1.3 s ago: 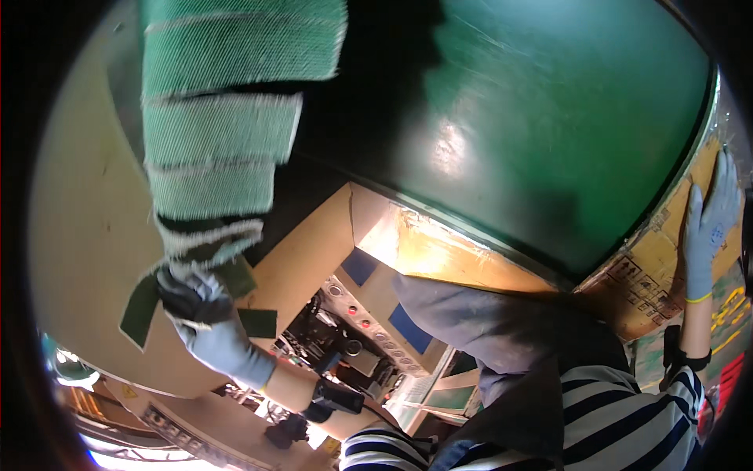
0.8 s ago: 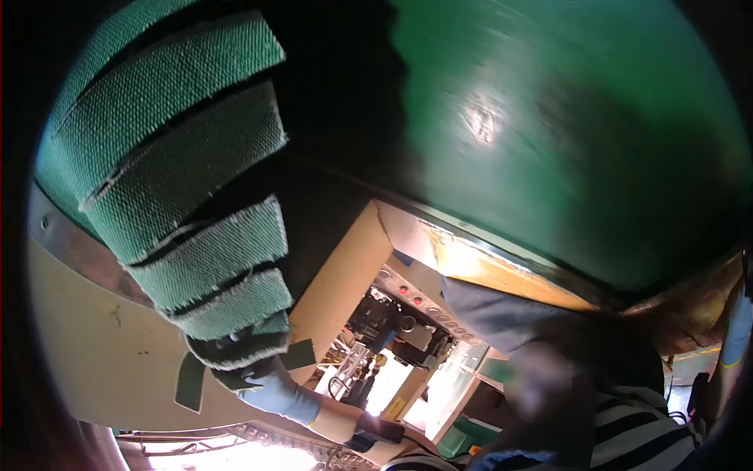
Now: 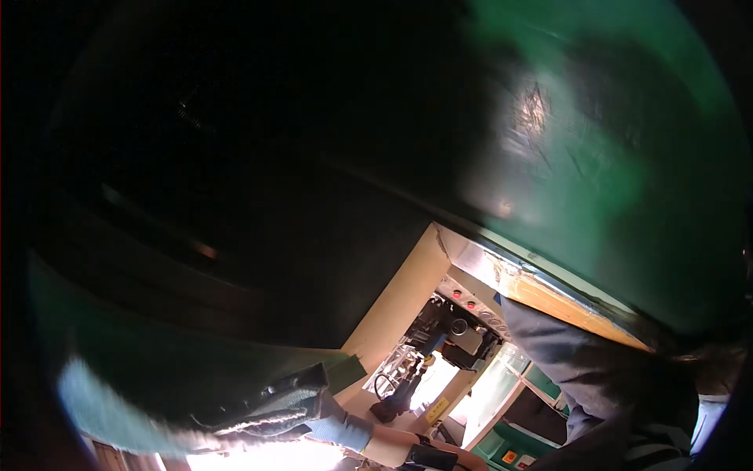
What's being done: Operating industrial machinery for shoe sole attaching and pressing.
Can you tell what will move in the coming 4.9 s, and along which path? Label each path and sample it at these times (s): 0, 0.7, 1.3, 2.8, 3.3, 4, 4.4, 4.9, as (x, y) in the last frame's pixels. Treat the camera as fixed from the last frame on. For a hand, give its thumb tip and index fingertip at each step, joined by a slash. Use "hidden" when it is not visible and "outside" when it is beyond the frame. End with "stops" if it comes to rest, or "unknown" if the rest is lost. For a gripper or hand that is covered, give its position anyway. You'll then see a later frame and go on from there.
green fabric strip curtain: (177, 394) (241, 213) (236, 134) stops
left hand: (267, 397)/(229, 403) (290, 374)/(253, 390) (529, 265)/(498, 248) (523, 253)/(494, 246) (692, 378)/(670, 363) unknown

